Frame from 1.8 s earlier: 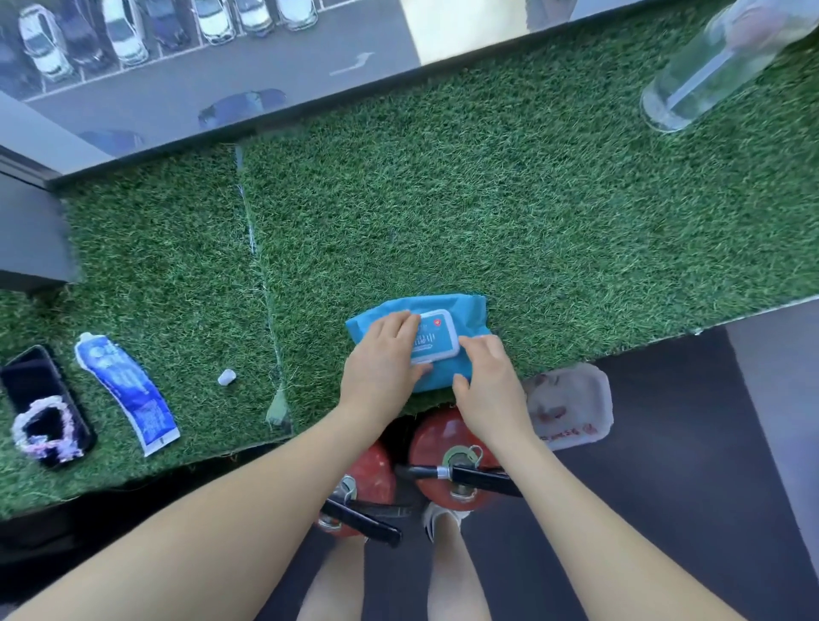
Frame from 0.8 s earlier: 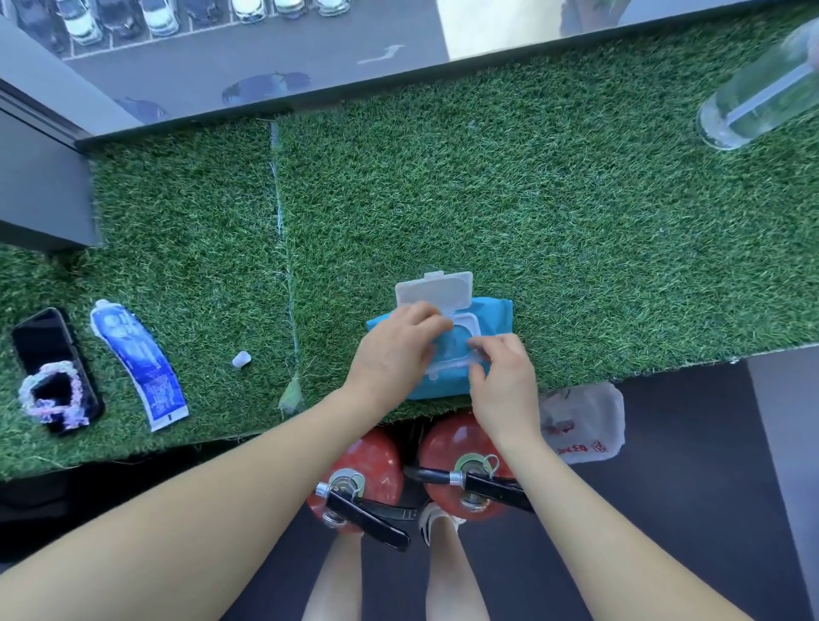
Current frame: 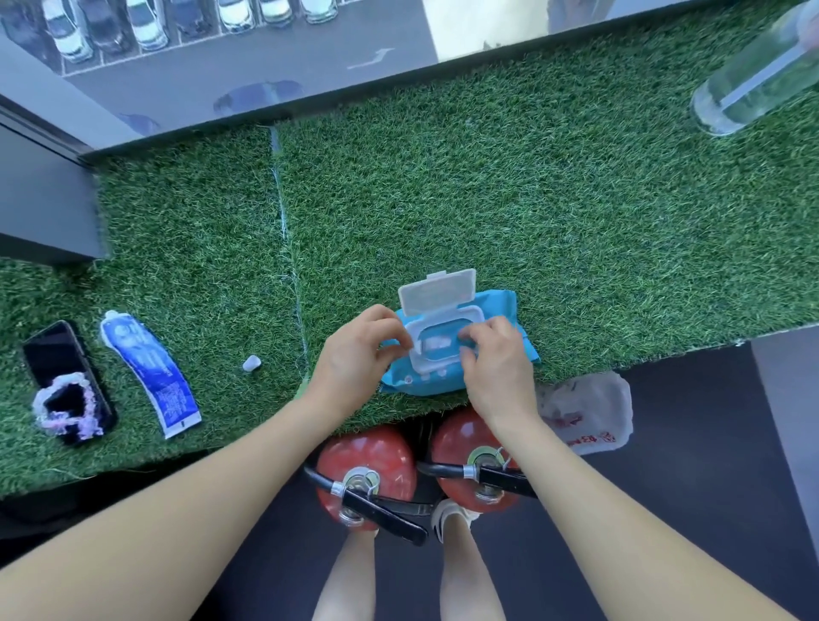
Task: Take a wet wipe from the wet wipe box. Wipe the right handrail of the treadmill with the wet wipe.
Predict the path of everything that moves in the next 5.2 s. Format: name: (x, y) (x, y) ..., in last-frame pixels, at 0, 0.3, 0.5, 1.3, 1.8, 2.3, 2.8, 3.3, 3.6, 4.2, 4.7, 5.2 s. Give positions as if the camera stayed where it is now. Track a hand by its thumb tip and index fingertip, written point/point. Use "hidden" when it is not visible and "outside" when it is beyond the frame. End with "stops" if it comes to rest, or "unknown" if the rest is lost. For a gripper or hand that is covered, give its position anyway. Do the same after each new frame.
blue wet wipe pack with flip lid: (456, 343) (455, 342) (456, 342) (450, 341) (463, 338) (460, 337) (460, 334) (421, 360) stops
white wet wipe: hidden hidden (423, 340) (454, 317) (533, 315) (570, 351) (565, 365) (505, 349) (261, 348) hidden hidden hidden
left hand: (407, 350)/(409, 350) (401, 350)/(406, 348) (401, 348)/(408, 347) (408, 337)/(415, 340) (416, 333)/(420, 333) (452, 340)/(462, 314) (463, 354)/(469, 321) (482, 311)/(481, 328) (196, 302)/(184, 326) unknown
right hand: (468, 342)/(465, 336) (428, 328)/(443, 331) (429, 333)/(435, 339) (466, 297)/(466, 307) (560, 250)/(553, 264) (590, 296)/(597, 319) (585, 305)/(591, 330) (525, 287)/(533, 319) (252, 224)/(268, 307) unknown

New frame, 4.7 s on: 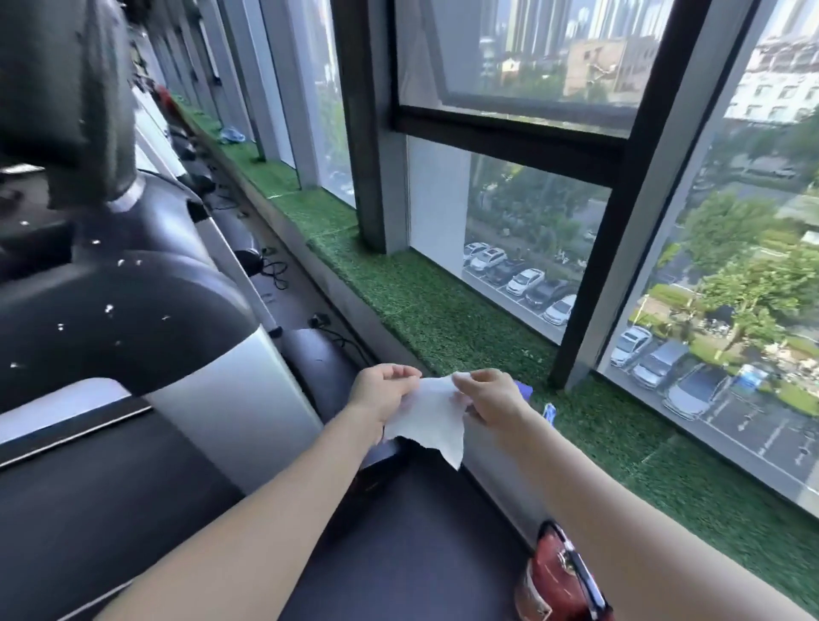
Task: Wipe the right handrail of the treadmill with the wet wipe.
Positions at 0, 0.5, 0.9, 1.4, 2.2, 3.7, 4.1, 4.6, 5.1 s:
white wet wipe: (431, 415) (137, 472) outside outside (5, 442) outside outside (21, 368) (63, 318)
left hand: (418, 387)/(422, 381) (104, 468)/(110, 443) outside outside outside outside outside outside/(13, 361) outside
right hand: (457, 381)/(460, 393) (166, 439)/(190, 445) outside outside outside/(39, 408) outside outside (35, 363)/(21, 365) (66, 319)/(61, 314)

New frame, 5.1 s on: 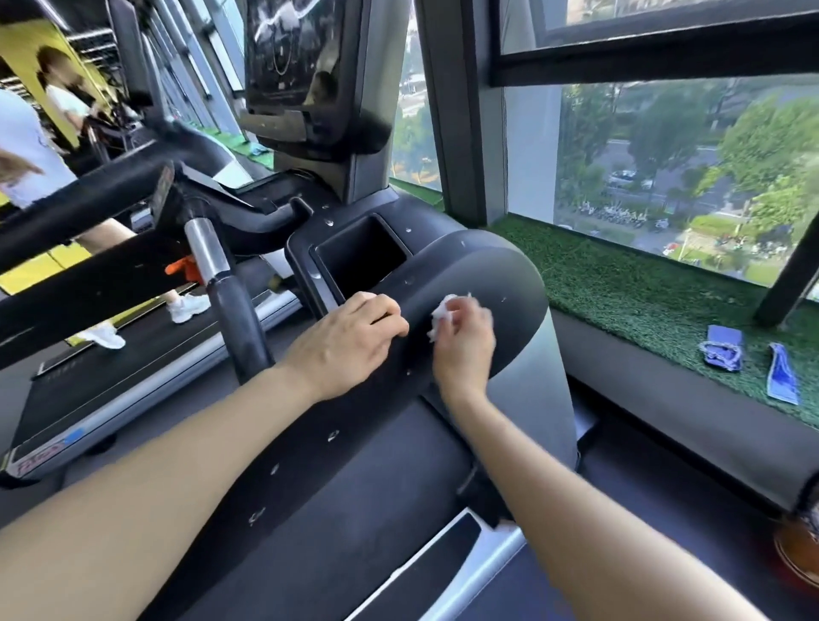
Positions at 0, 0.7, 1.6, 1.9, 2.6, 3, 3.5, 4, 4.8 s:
white wet wipe: (444, 314) (499, 279) (490, 262) (443, 283) (515, 299) (487, 275) (492, 331) (469, 334) (510, 321)
right hand: (449, 314)/(440, 310) (504, 276)/(502, 273) (498, 257)/(490, 252) (447, 298)/(445, 263) (521, 292)/(516, 288) (491, 294)/(491, 259) (492, 336)/(487, 322) (468, 346)/(477, 318) (504, 335)/(511, 309)

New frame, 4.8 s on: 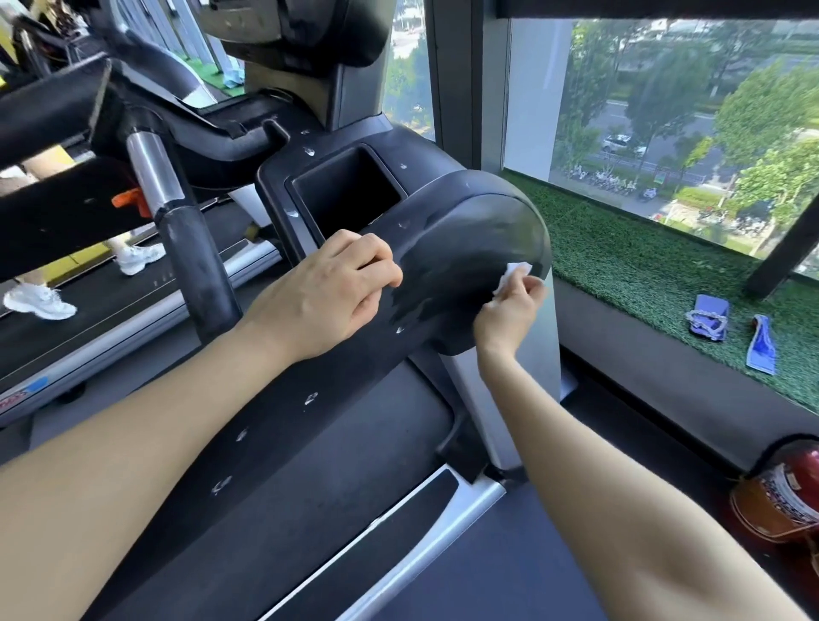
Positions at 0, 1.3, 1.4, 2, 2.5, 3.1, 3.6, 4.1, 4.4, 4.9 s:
white wet wipe: (512, 278) (416, 321) (468, 308) (493, 323) (498, 327) (518, 296) (410, 280) (348, 299) (442, 249) (451, 240)
left hand: (373, 285)/(391, 280) (348, 320)/(382, 285) (348, 319)/(382, 284) (347, 316)/(382, 282) (350, 318)/(384, 285) (349, 319)/(385, 286) (347, 319)/(379, 287) (301, 345)/(324, 298) stops
right hand: (504, 293)/(513, 265) (417, 335)/(419, 308) (461, 323)/(476, 289) (500, 322)/(490, 319) (490, 342)/(491, 329) (500, 307)/(520, 287) (402, 314)/(397, 267) (341, 317)/(329, 289) (434, 261)/(426, 237) (443, 261)/(435, 227)

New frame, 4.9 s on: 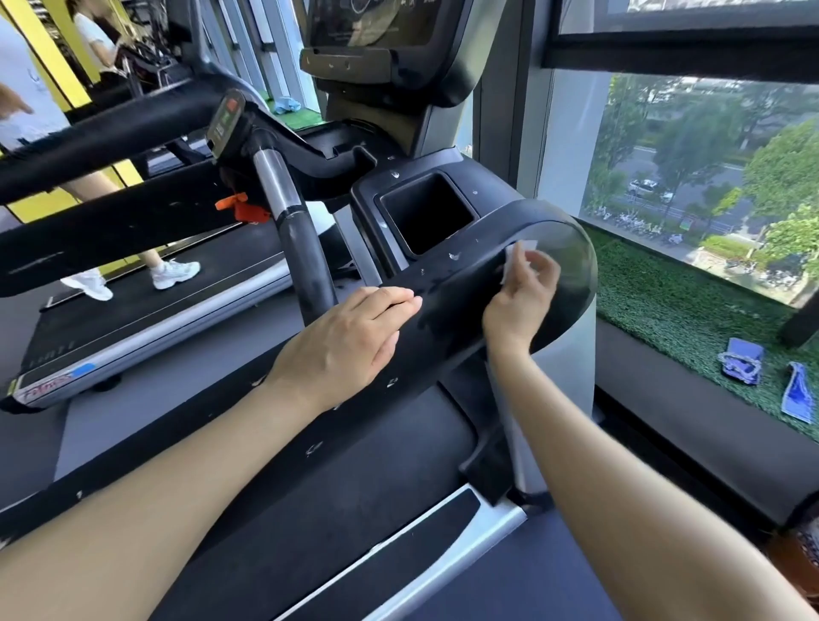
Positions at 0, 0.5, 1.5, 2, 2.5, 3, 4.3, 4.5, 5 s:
white wet wipe: (518, 257) (492, 278) (381, 349) (402, 357) (421, 368) (481, 349) (446, 362) (366, 412) (341, 413)
left hand: (393, 329)/(414, 296) (370, 334)/(394, 309) (347, 342)/(372, 317) stops
right hand: (509, 275)/(504, 245) (482, 298)/(479, 259) (375, 367)/(376, 334) (394, 377)/(395, 346) (410, 393)/(413, 357) (473, 349)/(480, 339) (453, 354)/(450, 359) (372, 409)/(371, 409) (350, 421)/(331, 409)

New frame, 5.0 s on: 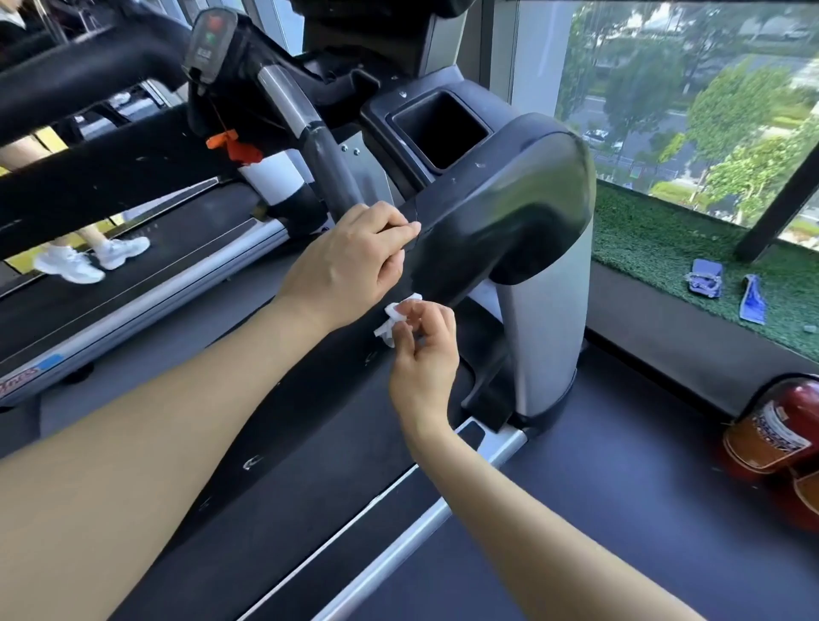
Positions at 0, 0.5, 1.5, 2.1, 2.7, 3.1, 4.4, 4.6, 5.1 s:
white wet wipe: (397, 319) (380, 291) (406, 262) (462, 231) (451, 264) (427, 269) (330, 392) (414, 312) (456, 286)
left hand: (400, 247)/(414, 224) (317, 316)/(333, 287) (328, 312)/(341, 285) (325, 310)/(339, 284) (327, 311)/(343, 284) (320, 310)/(339, 284) (320, 320)/(347, 280) stops
right hand: (403, 329)/(390, 313) (386, 307)/(367, 295) (417, 277)/(400, 263) (463, 245)/(456, 225) (449, 286)/(447, 257) (425, 279)/(415, 264) (333, 393)/(323, 379) (419, 311)/(411, 300) (458, 282)/(436, 299)

